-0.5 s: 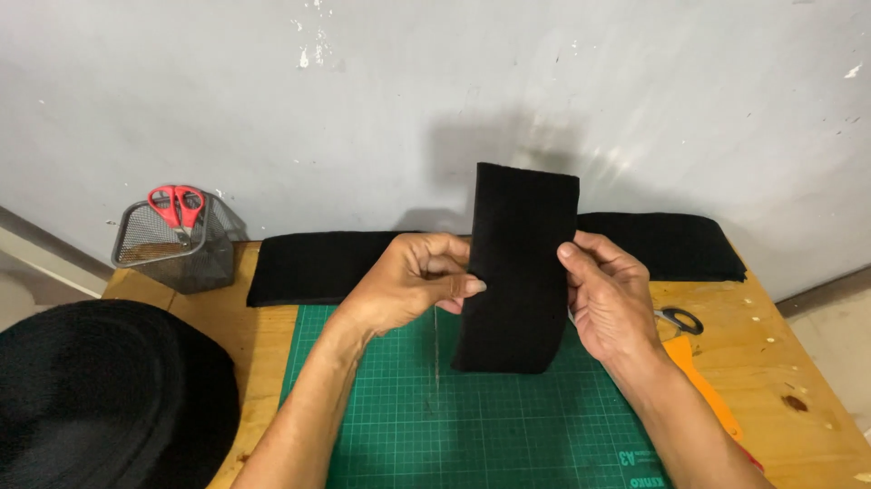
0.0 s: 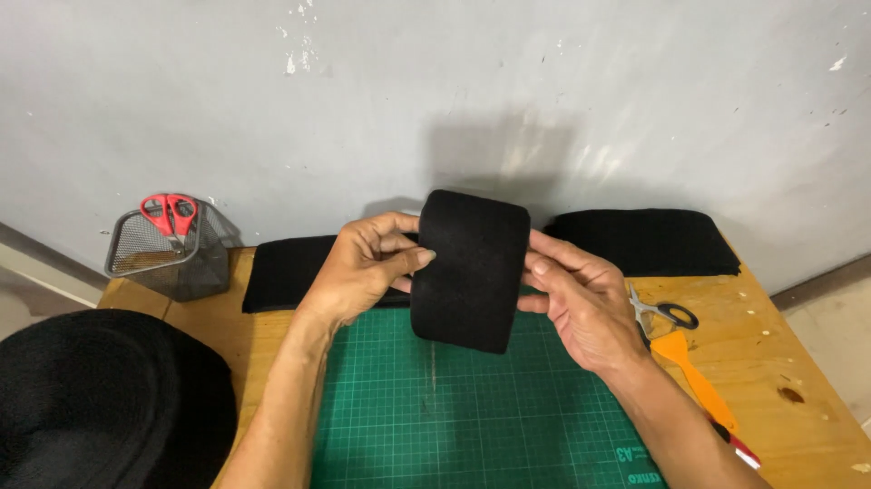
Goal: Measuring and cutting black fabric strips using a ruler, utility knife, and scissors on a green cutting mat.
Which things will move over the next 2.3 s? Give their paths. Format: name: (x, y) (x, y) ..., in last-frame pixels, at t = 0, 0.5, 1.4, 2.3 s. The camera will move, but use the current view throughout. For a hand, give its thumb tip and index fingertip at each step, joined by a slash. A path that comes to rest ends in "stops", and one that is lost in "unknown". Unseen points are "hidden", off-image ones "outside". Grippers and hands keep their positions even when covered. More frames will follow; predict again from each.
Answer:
black fabric strip: (470, 270) (464, 280) (487, 265) (482, 260)
left hand: (432, 257)/(436, 229) (453, 283)/(463, 238) (366, 201)/(433, 212) (440, 247)/(434, 222)
right hand: (537, 268)/(528, 234) (510, 286)/(535, 239) (516, 280)/(523, 287) (536, 262)/(530, 242)

